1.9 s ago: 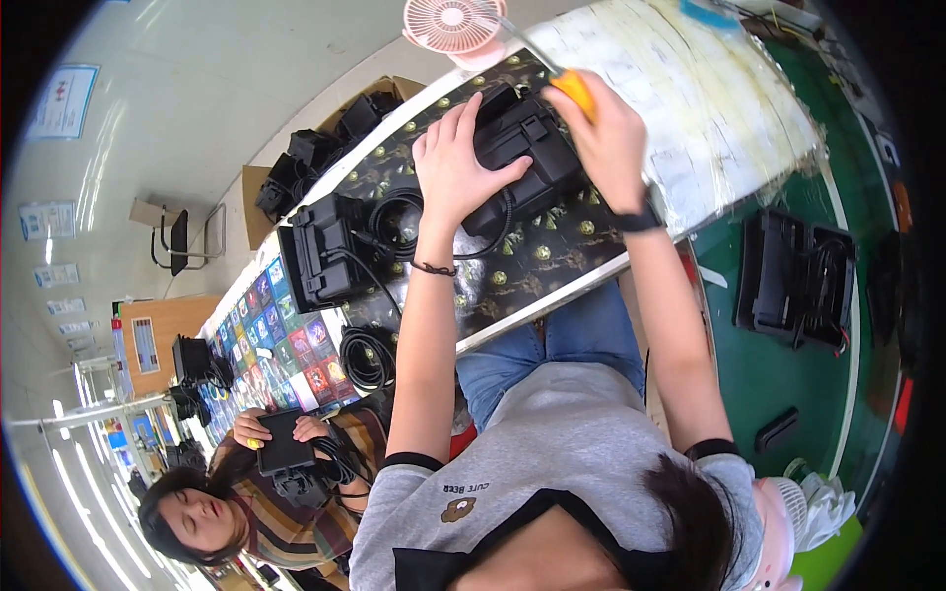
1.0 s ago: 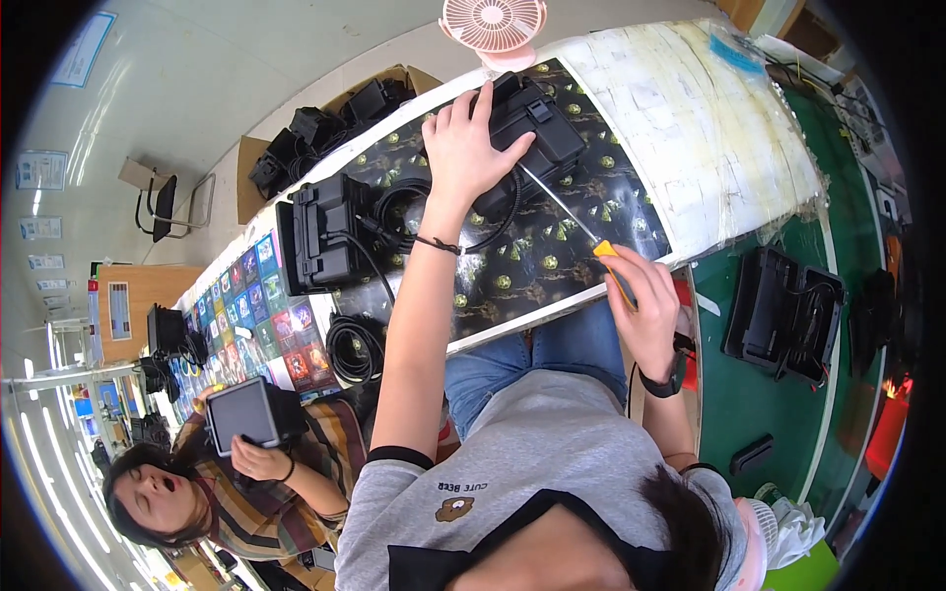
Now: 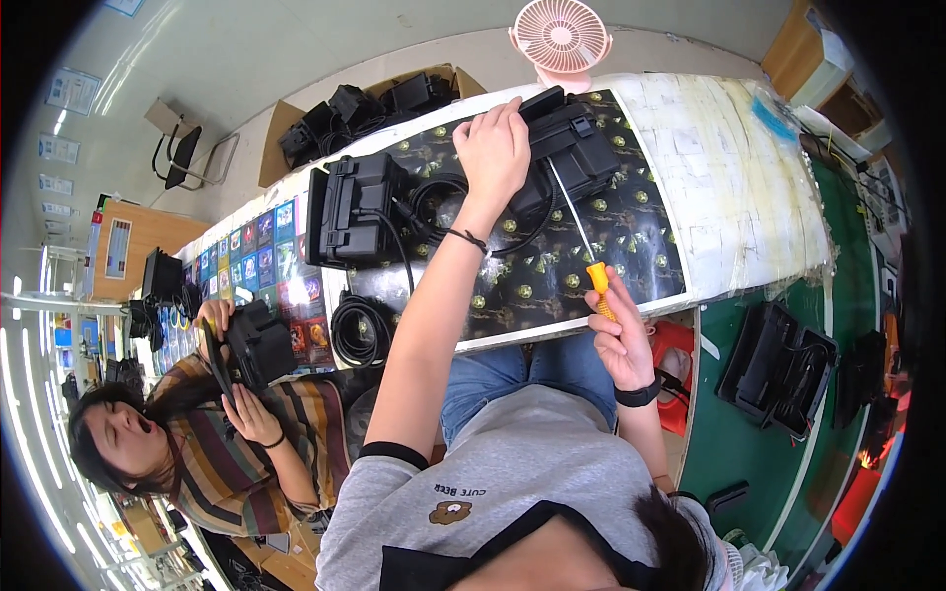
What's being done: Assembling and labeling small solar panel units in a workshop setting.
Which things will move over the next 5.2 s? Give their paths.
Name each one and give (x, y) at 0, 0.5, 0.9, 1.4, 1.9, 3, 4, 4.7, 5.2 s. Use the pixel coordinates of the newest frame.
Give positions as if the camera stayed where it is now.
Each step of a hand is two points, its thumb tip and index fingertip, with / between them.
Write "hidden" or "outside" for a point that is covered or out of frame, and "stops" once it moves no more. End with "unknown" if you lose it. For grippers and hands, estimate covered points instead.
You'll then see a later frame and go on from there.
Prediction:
yellow-handled screwdriver: (594, 267) (592, 270) (577, 273) (583, 276) (664, 265) (669, 229) (714, 256) (846, 281) (836, 307)
black solar panel unit: (550, 154) (549, 157) (549, 153) (548, 156) (557, 193) (547, 173) (524, 173) (534, 186) (534, 186)
black solar panel unit: (860, 375) (860, 375) (860, 375) (860, 375) (860, 375) (860, 375) (860, 375) (884, 328) (871, 307)
left hand: (517, 117)/(516, 102) (514, 117)/(515, 103) (511, 115)/(512, 102) (509, 126)/(506, 108) (498, 171)/(504, 147) (628, 157)/(623, 137) (631, 182)/(638, 175) (648, 315)/(670, 285) (643, 317)/(665, 288)
right hand: (613, 292)/(605, 266) (596, 301)/(597, 279) (578, 304)/(574, 285) (598, 304)/(586, 302) (645, 294)/(635, 291) (647, 251)/(643, 246) (700, 260)/(716, 249) (840, 287)/(846, 288) (831, 318)/(838, 315)

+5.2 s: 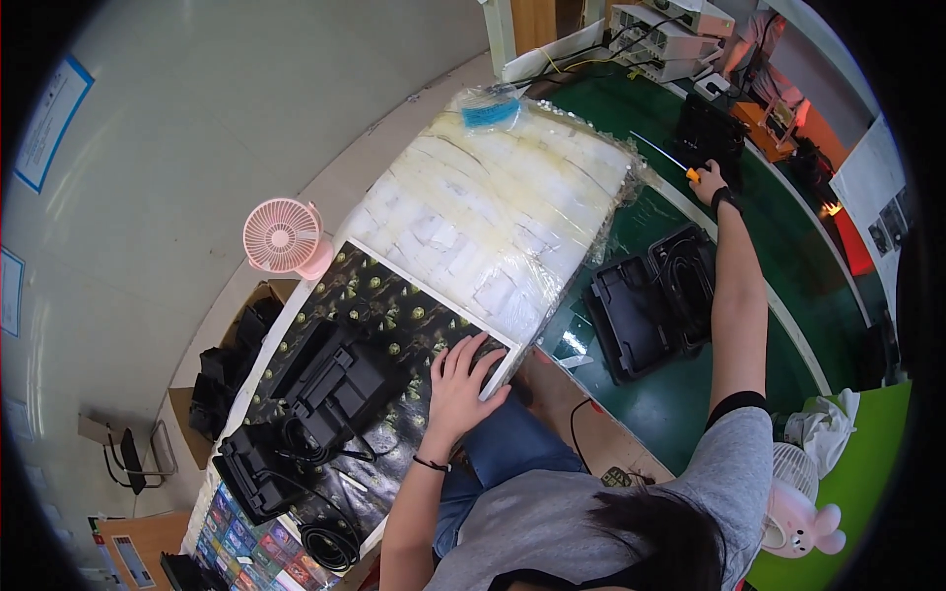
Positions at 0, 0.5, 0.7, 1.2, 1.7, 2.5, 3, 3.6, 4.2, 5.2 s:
yellow-handled screwdriver: (687, 171) (684, 173) (689, 169) (696, 156) (616, 168) (637, 216) (642, 220) (661, 297) (586, 287) (561, 241)
black solar panel unit: (653, 300) (653, 300) (653, 300) (653, 300) (653, 300) (653, 300) (605, 341) (536, 360) (494, 329) (435, 310)
black solar panel unit: (709, 139) (706, 141) (725, 157) (716, 183) (659, 197) (655, 194) (669, 261) stops
small white craft knife: (349, 480) (349, 480) (349, 480) (349, 480) (349, 480) (349, 480) (349, 480) (349, 480) (349, 480) (342, 498)
coiled black cable: (689, 276) (689, 276) (689, 276) (689, 276) (689, 276) (689, 276) (636, 303) (576, 350) (512, 375) (421, 350)
right hand: (691, 186)/(696, 173) (683, 184)/(689, 178) (688, 180)/(697, 177) (696, 168)/(706, 165) (622, 186)/(620, 178) (635, 234)/(636, 211) (641, 231)/(650, 220) (664, 307)/(663, 297) (569, 311)/(572, 276) (537, 254)/(539, 237)

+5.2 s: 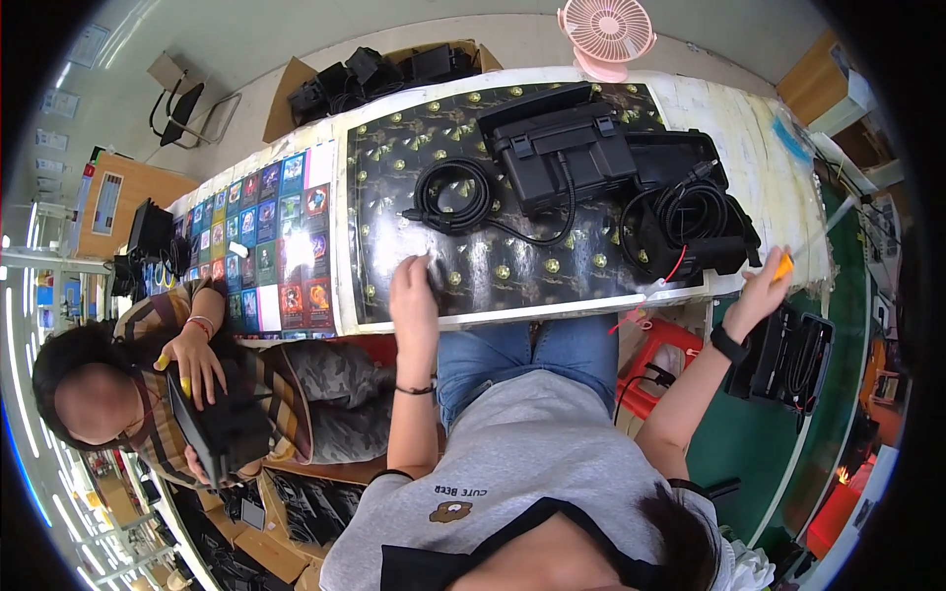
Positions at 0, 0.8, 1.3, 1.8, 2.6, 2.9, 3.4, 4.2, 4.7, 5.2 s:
yellow-handled screwdriver: (788, 260) (677, 277) (695, 284) (690, 276) (682, 268) (686, 268) (684, 268) (686, 268) (690, 267) (653, 257)
black solar panel unit: (559, 148) (559, 148) (559, 175) (513, 213) (533, 213) (537, 214) (538, 215) (556, 237) (540, 186) (432, 105)
small white craft knife: (426, 263) (636, 249) (661, 253) (656, 245) (644, 240) (650, 242) (645, 244) (655, 241) (660, 240) (618, 239)
left hand: (418, 281)/(421, 259) (595, 208)/(587, 169) (553, 206)/(528, 143) (534, 266)/(533, 258) (548, 273)/(560, 261) (550, 274)/(563, 263) (549, 277)/(564, 266) (567, 304)/(580, 297) (538, 242)/(552, 229) (465, 158)/(467, 125)
right hand: (772, 249)/(775, 241) (622, 276)/(646, 281) (645, 280)/(663, 287) (645, 273)/(661, 279) (637, 268)/(653, 271) (642, 269)/(657, 270) (639, 269)/(654, 271) (648, 266)/(657, 267) (656, 262)/(665, 265) (619, 266)/(626, 262)

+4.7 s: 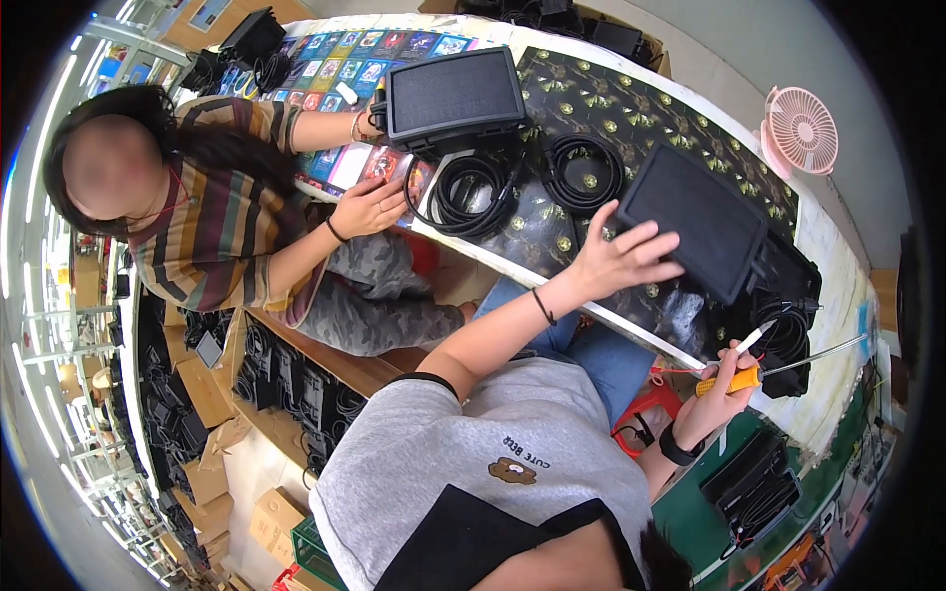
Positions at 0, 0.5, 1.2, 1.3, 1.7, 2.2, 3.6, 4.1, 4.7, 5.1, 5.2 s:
yellow-handled screwdriver: (755, 375) (732, 344) (691, 285) (689, 286) (685, 284) (681, 321) (785, 360) (769, 310) (755, 309) (762, 334) (767, 340)
black solar panel unit: (692, 222) (645, 84) (400, 140) stops
black solar panel unit: (780, 310) (780, 310) (780, 310) (780, 310) (780, 310) (780, 310) (780, 310) (780, 310) (678, 266) (689, 277) (690, 281)
small white craft knife: (752, 338) (721, 312) (684, 266) (683, 268) (682, 266) (691, 298) (786, 342) (795, 343) stops
coiled black cable: (780, 334) (780, 334) (780, 334) (780, 334) (780, 334) (780, 334) (780, 334) (780, 334) (673, 304) (645, 225) (616, 174)
left hand: (654, 263)/(676, 262) (640, 148)/(663, 124) (624, 241)/(634, 226) (624, 242)/(634, 228) (633, 267)/(648, 253) (645, 289)/(670, 264) (621, 248)/(625, 192) (629, 296)/(639, 224) (673, 311)/(703, 260) (616, 204)/(595, 165) (599, 174)/(561, 125)
right hand: (735, 351)/(738, 359) (703, 331)/(710, 332) (678, 286)/(682, 282) (677, 288)/(681, 284) (673, 288)/(679, 285) (661, 322)/(669, 318) (776, 356)/(780, 351) (754, 299)/(754, 299) (731, 292)/(736, 303) (736, 308)/(747, 321) (739, 314)/(751, 327)

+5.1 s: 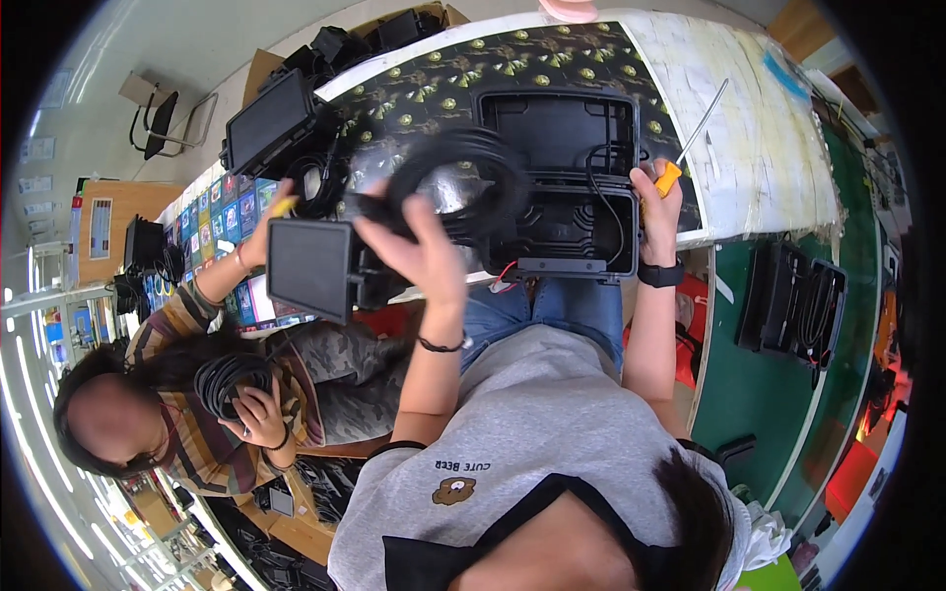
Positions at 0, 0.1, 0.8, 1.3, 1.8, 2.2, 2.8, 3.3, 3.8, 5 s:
yellow-handled screwdriver: (674, 167) (683, 169) (706, 178) (697, 166) (693, 166) (692, 169) (691, 170) (689, 170) (721, 179) (718, 225)
black solar panel unit: (562, 180) (564, 183) (590, 176) (570, 182) (573, 177) (567, 184) (570, 183) (565, 185) (570, 190) (578, 225)
coiled black cable: (455, 185) (407, 166) (388, 161) stops
left hand: (415, 192)/(379, 179) (392, 179)/(341, 170) (518, 272)/(498, 205) (482, 252)/(482, 226) (499, 258)/(502, 237) (549, 230)/(533, 222) (572, 259)/(548, 196) (601, 291)/(624, 251) (591, 296)/(613, 262) (533, 293)/(479, 265)
right hand: (629, 168)/(652, 169) (636, 170)/(660, 171) (664, 170)/(685, 174) (644, 170)/(673, 167) (646, 167)/(670, 170) (641, 173)/(666, 172) (642, 173)/(667, 172) (639, 174)/(665, 173) (665, 206)/(702, 186) (664, 261)/(698, 231)

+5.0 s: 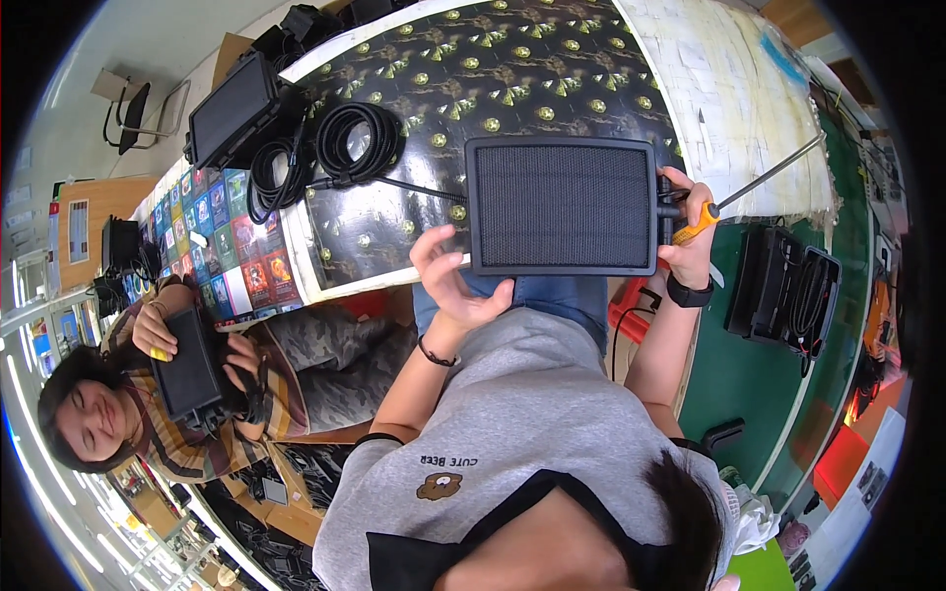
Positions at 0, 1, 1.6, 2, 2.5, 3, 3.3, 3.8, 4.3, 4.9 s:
yellow-handled screwdriver: (712, 210) (709, 193) (654, 94) (654, 97) (656, 102) (649, 188) (670, 176) (627, 50) (563, 47) (537, 35)
black solar panel unit: (562, 207) (557, 192) (534, 150) (528, 151) (529, 147) (528, 150) (529, 149) (526, 140) (520, 132) (529, 136)
left hand: (513, 278)/(453, 251) (508, 262)/(503, 256) (475, 198)/(488, 196) (494, 204)/(468, 168) (518, 215)/(475, 176) (507, 222)/(479, 179) (505, 215)/(479, 175) (499, 209)/(472, 160) (501, 50)/(492, 36) (526, 94)/(501, 55)
right hand: (654, 246)/(690, 215) (651, 225)/(682, 197) (613, 96)/(623, 92) (611, 98)/(620, 95) (614, 97)/(619, 90) (624, 181)/(624, 175) (635, 169)/(620, 151) (601, 46)/(609, 38) (562, 53)/(570, 41) (538, 46)/(543, 29)

